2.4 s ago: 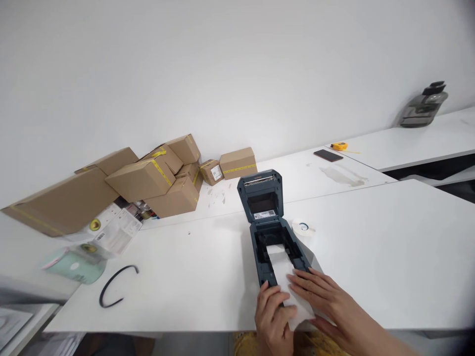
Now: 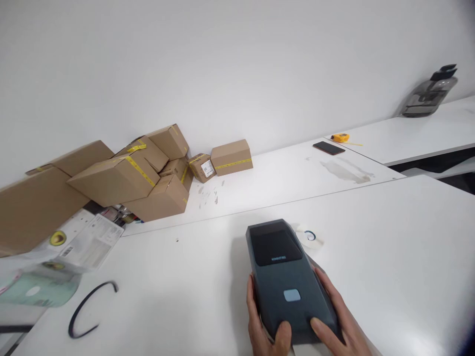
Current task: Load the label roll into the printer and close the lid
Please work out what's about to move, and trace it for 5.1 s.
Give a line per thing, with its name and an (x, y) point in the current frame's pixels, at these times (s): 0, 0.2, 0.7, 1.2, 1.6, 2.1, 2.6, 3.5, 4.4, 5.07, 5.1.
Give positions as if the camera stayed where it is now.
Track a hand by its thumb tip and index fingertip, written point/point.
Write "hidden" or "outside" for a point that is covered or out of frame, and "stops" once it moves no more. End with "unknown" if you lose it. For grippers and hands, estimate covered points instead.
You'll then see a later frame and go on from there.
dark teal label printer: (288, 282) (288, 285) (289, 291) (285, 288) (288, 288) (290, 292) (281, 266) stops
small white label roll with black core: hidden hidden hidden hidden hidden (279, 270) (279, 270) (279, 269) (332, 269) stops
large white label roll: (310, 239) (310, 239) (310, 239) (310, 239) (310, 239) (310, 239) (310, 239) (310, 239) (310, 240) (291, 259) (286, 263)
left hand: (280, 315)/(250, 277) (271, 334)/(252, 304) outside outside (264, 332)/(251, 293) (242, 259)/(239, 244) (263, 253)/(249, 239) (257, 254)/(243, 235) (258, 254)/(260, 247) stops
right hand: (314, 309)/(316, 269) (331, 321)/(319, 278) (333, 330)/(307, 298) (299, 320)/(287, 299) (318, 328)/(309, 289) (296, 225)/(284, 197) (289, 192)/(285, 178) (284, 278)/(271, 266) (323, 253)/(307, 226) (306, 284)/(277, 247) (300, 290)/(272, 254)

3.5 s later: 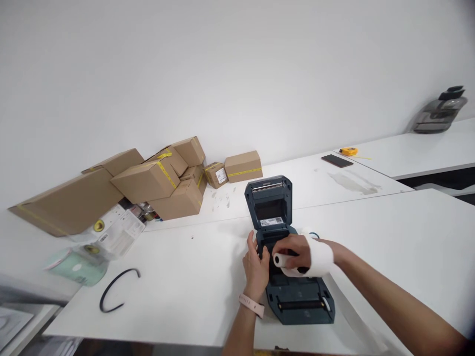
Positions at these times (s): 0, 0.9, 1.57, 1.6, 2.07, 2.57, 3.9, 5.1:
dark teal label printer: (286, 257) (289, 257) (287, 259) (287, 260) (285, 256) (284, 257) (292, 272) (291, 272)
small white label roll with black core: (285, 260) (335, 266) stops
large white label roll: (313, 235) (314, 239) (295, 249) (290, 252) (284, 258) (284, 259) hidden hidden
left hand: (265, 247)/(254, 231) (267, 246)/(268, 241) (265, 247)/(268, 242) (265, 247)/(268, 242) (262, 246)/(267, 242) (274, 253)/(268, 243) (317, 346)/outside (276, 285)/(257, 270)
right hand: (289, 267)/(278, 258) (325, 249)/(312, 227) (307, 266)/(283, 239) (302, 271)/(279, 245) (283, 275)/(270, 247) (279, 271)/(268, 246) (316, 284)/(305, 282) (315, 284)/(317, 260)

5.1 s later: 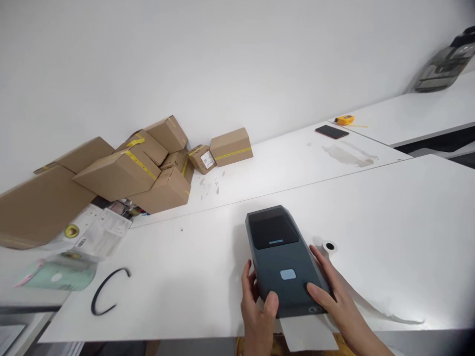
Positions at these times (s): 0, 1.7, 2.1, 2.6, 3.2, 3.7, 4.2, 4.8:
dark teal label printer: (284, 263) hidden (285, 261) (282, 256) (280, 243) stops
large white label roll: hidden hidden hidden (276, 248) (276, 248) (274, 246) (303, 243) (312, 205)
right hand: (309, 275)/(311, 246) (328, 301)/(320, 265) (331, 306)/(320, 268) (293, 215)/(287, 185) (284, 175)/(283, 156) (279, 260)/(259, 235) (317, 260)/(282, 226) (310, 213)/(306, 194)

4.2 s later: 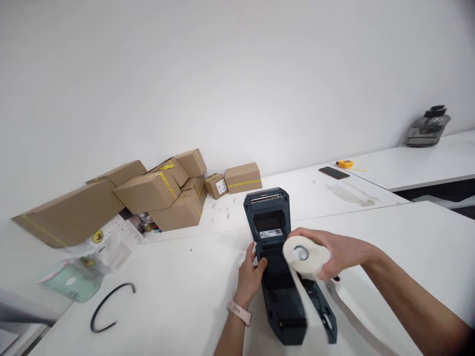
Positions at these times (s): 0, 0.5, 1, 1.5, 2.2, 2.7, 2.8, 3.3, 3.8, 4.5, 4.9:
dark teal label printer: (286, 272) (287, 271) (285, 272) (287, 270) (287, 268) (285, 269) (285, 270) (285, 270) (287, 274) (291, 285) (291, 284)
small white label roll with black core: (336, 282) (336, 282) (336, 282) (310, 269) (286, 278) (287, 278) (284, 279) (283, 278) (286, 280) hidden hidden
large white label roll: (305, 256) (316, 233) (312, 239) stops
left hand: (263, 256)/(253, 242) (264, 256)/(258, 243) (266, 256)/(260, 243) (266, 258)/(268, 253) (270, 260)/(268, 250) (291, 320)/(301, 300) (294, 324)/(306, 326) (294, 348)/(313, 348) (297, 355)/(315, 351) outside (282, 308)/(260, 283)
right hand: (318, 274)/(289, 244) (315, 241)/(311, 224) (345, 279)/(333, 265) (310, 279)/(301, 266) (285, 273)/(284, 278) (285, 272)/(282, 275) (286, 273)/(282, 277) (287, 275)/(280, 278) (286, 187)/(272, 192) (327, 326)/(316, 317) (319, 303)/(325, 280)

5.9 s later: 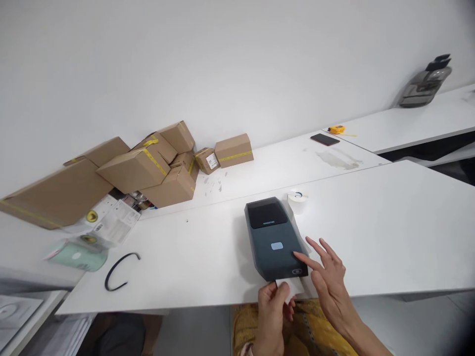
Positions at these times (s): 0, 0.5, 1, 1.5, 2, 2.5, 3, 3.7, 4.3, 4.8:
dark teal label printer: (275, 239) (275, 239) (272, 238) (274, 234) (272, 227) (272, 230) (275, 235) (272, 230) stops
right hand: (312, 269)/(294, 253) (299, 261)/(286, 250) (287, 258)/(279, 247) (299, 218)/(295, 197) (266, 158)/(264, 156) (280, 177)/(276, 170) (280, 217)/(279, 227) (264, 151)/(256, 152) (273, 169)/(265, 170) (263, 224)/(260, 221)

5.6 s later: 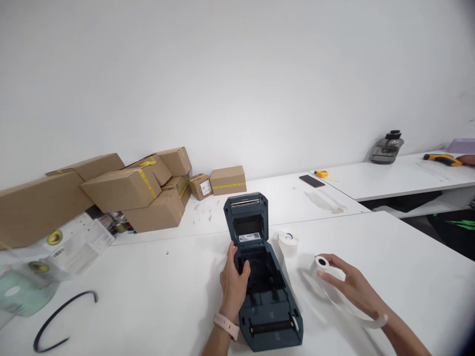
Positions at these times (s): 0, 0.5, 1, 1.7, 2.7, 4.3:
dark teal label printer: (263, 280) (263, 277) (264, 276) (259, 275) (261, 280) (264, 290)
large white label roll: (288, 243) (288, 243) (292, 237) (258, 273) (259, 278) hidden
left hand: (245, 260)/(233, 242) (240, 259)/(232, 242) (240, 258)/(237, 245) (241, 261)/(237, 249) (236, 285)/(233, 275) (255, 305)/(242, 287)
right hand: (318, 270)/(315, 264) (309, 251)/(305, 232) (294, 248)/(282, 229) (259, 292)/(244, 262) (257, 269)/(249, 255) (285, 308)/(287, 282)

